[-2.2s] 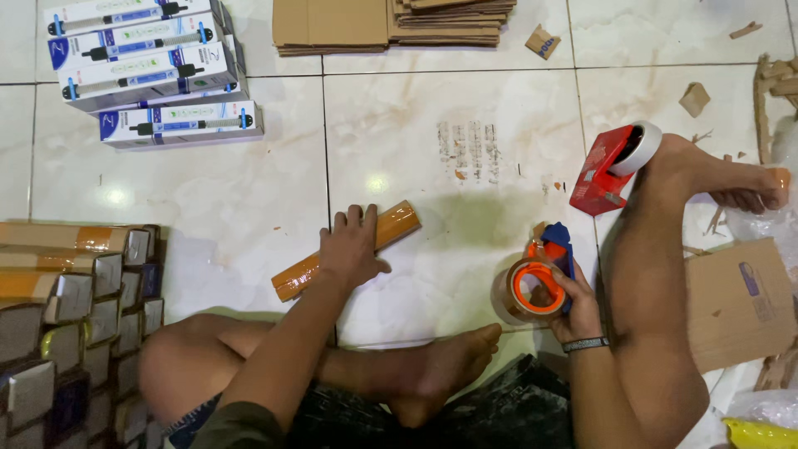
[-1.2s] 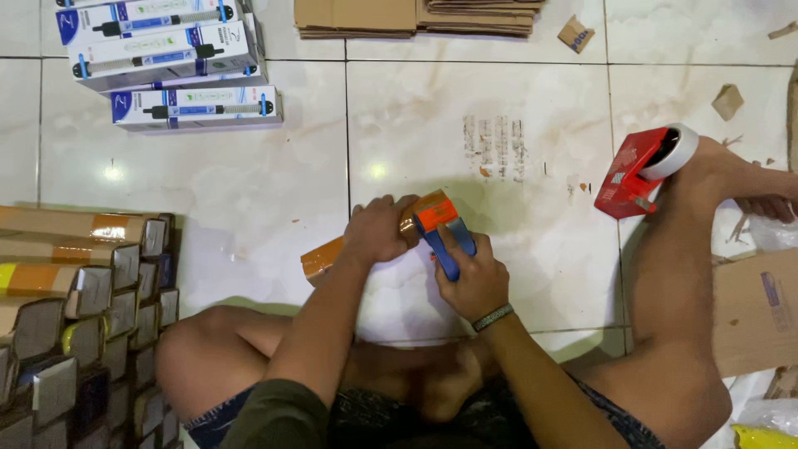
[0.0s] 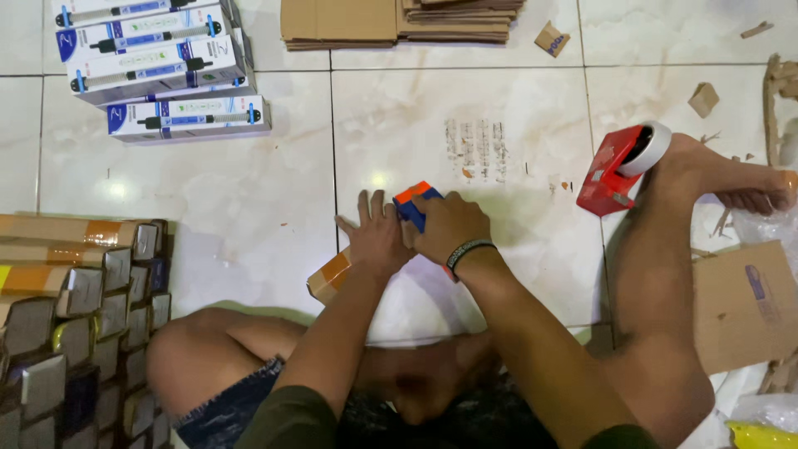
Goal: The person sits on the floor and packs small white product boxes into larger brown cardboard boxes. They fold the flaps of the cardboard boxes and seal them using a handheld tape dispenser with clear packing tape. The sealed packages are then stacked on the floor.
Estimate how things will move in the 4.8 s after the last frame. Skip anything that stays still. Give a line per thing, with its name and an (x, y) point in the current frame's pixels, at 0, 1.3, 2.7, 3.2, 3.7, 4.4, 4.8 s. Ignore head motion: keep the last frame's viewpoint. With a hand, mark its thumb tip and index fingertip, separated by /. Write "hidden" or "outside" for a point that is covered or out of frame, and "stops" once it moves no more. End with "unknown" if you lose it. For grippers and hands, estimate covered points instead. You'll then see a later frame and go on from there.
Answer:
taped brown cardboard package: (372, 247) (345, 257) outside outside hidden hidden hidden
blue and orange handheld tape dispenser: (424, 212) (548, 261) hidden hidden (556, 249) stops
brown cardboard wrapping sheet with blue print: (338, 17) (338, 17) (338, 17) (338, 17) (338, 17) (338, 17) outside
left hand: (413, 248)/(389, 216) (372, 247)/(325, 212) outside outside (273, 430)/(253, 401) (380, 256)/(379, 244) (328, 212)/(338, 207)
right hand: (417, 234)/(416, 208) (553, 262)/(562, 237) unknown

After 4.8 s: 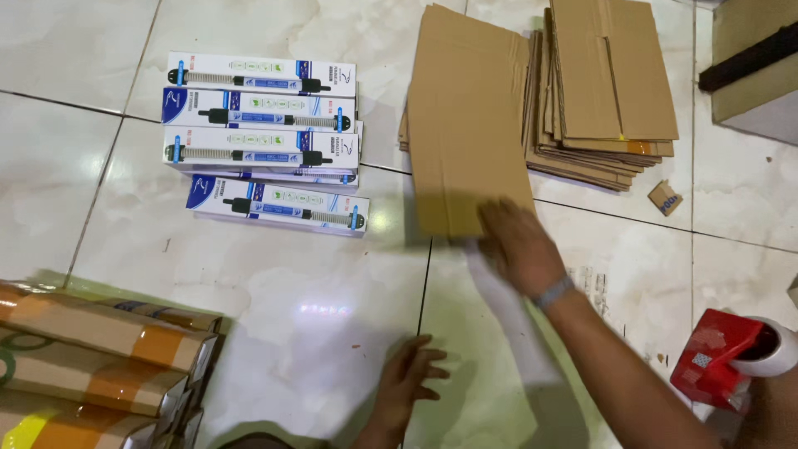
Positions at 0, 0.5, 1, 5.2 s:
brown cardboard wrapping sheet with blue print: (469, 125) (457, 370) (471, 363) (439, 362)
small white and blue product box: (278, 206) (278, 206) (373, 329) (437, 399)
left hand: (425, 359)/(428, 343) (438, 387)/(445, 383) (441, 402)/(446, 413) unknown
right hand: (504, 246)/(483, 215) (369, 276)/(369, 232) (414, 379)/(406, 342) outside

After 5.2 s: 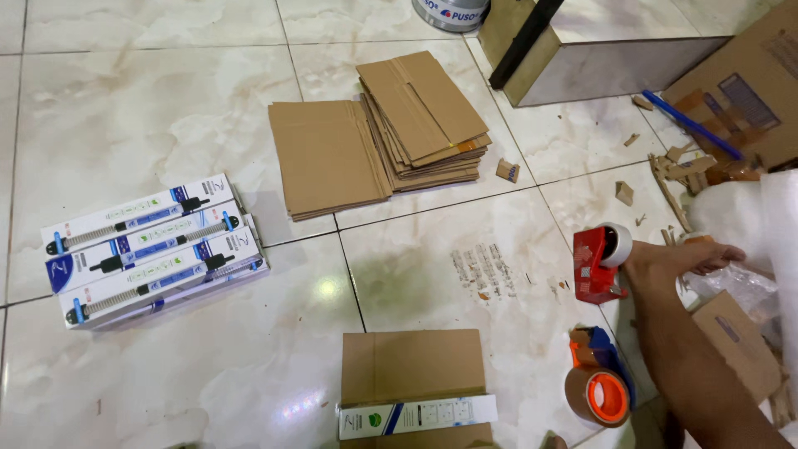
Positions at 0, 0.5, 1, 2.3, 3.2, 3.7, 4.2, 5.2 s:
brown cardboard wrapping sheet with blue print: (413, 384) (413, 384) (402, 378) (412, 390) (409, 386) (408, 385) (421, 409) (410, 400)
small white and blue product box: (418, 417) (418, 417) (392, 414) (410, 443) (395, 442) (397, 441) outside hidden
right hand: (686, 289)/(718, 278) (515, 412)/(497, 370) (435, 440)/(416, 396) outside/(421, 428) (435, 447)/(420, 427) outside/(420, 437) outside/(443, 440) (454, 417)/(443, 382)

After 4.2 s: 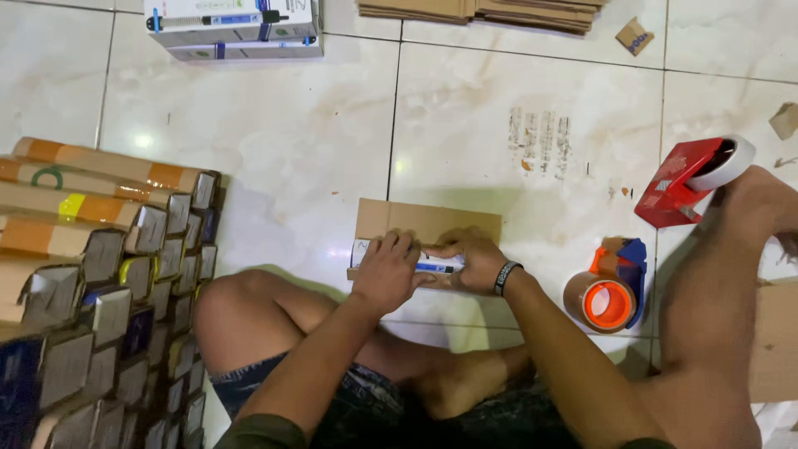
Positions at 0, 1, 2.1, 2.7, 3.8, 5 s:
blue and orange handheld tape dispenser: (607, 287) (607, 287) (598, 286) (483, 235) (472, 210) (496, 247)
brown cardboard wrapping sheet with blue print: (426, 241) (425, 223) (427, 249) (416, 253) (422, 230) (412, 239)
left hand: (430, 278)/(418, 247) (430, 256)/(430, 216) (448, 264)/(433, 234) (447, 253)/(434, 233) (438, 248)/(447, 225) (440, 235)/(435, 222)
right hand: (440, 286)/(430, 256) (449, 247)/(452, 215) (612, 300)/(629, 288) (478, 254)/(475, 224) (468, 238)/(468, 205) (483, 252)/(489, 233)

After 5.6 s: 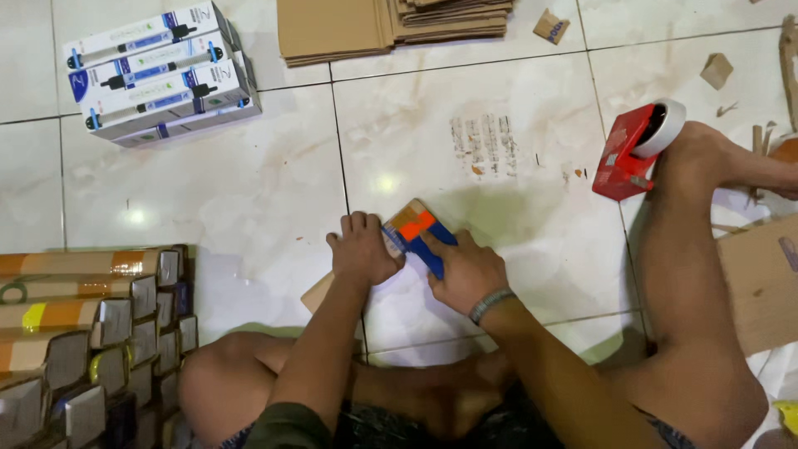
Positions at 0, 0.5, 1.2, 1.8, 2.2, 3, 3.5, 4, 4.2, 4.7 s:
blue and orange handheld tape dispenser: (428, 243) (469, 269) (735, 358) (673, 321) (467, 247) (443, 283) (423, 240) (419, 245) (393, 224) (373, 229)
brown cardboard wrapping sheet with blue print: (368, 257) (370, 251) (419, 241) (390, 263) (388, 273) (388, 270) (375, 246) (383, 274) (373, 256) (382, 275)
left hand: (403, 262)/(377, 231) (408, 255)/(393, 209) (361, 283)/(355, 261) (423, 263)/(412, 239) (430, 269)/(412, 250) (416, 269)/(416, 237) (416, 248)/(409, 211) (437, 263)/(408, 229) (413, 251)/(407, 227) (426, 264)/(410, 240)
right hand: (431, 275)/(423, 240) (465, 301)/(452, 278) (608, 301)/(588, 288) (587, 297)/(578, 269) (454, 270)/(456, 227) (466, 313)/(464, 264) (446, 274)/(444, 235) (445, 266)/(444, 236) (418, 230)/(422, 202) (410, 217)/(414, 196)

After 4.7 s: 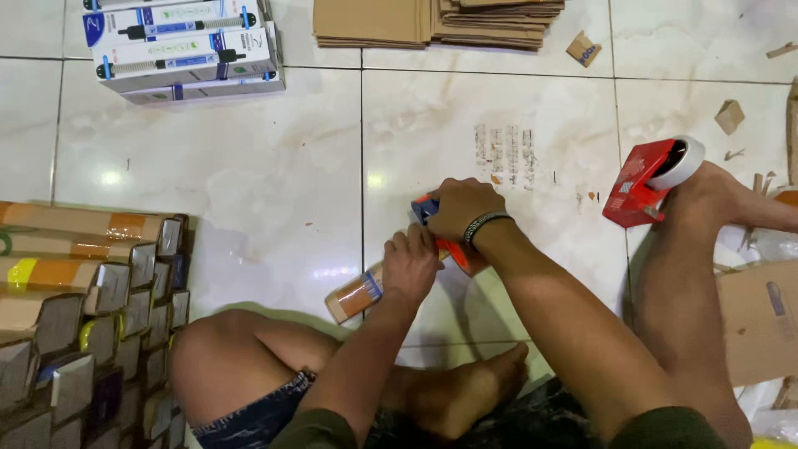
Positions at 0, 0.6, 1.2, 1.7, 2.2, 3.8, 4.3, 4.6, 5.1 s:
blue and orange handheld tape dispenser: (444, 227) (486, 271) (489, 264) (485, 277) (585, 284) (571, 297) stops
brown cardboard wrapping sheet with blue print: (390, 272) (389, 241) (389, 248) (389, 250) (392, 250) hidden hidden hidden hidden
brown cardboard sheet with yellow tape edge: outside outside outside outside outside outside outside outside (466, 16)
left hand: (435, 266)/(424, 240) (437, 249)/(418, 209) (425, 259)/(417, 216) (436, 264)/(416, 222) (411, 270)/(392, 239) outside (403, 266)/(402, 248) (403, 258)/(398, 247) (353, 221)/(340, 203)
right hand: (433, 217)/(437, 197) (482, 303)/(483, 268) (480, 292)/(482, 259) (481, 308)/(484, 281) (594, 283)/(604, 270) unknown

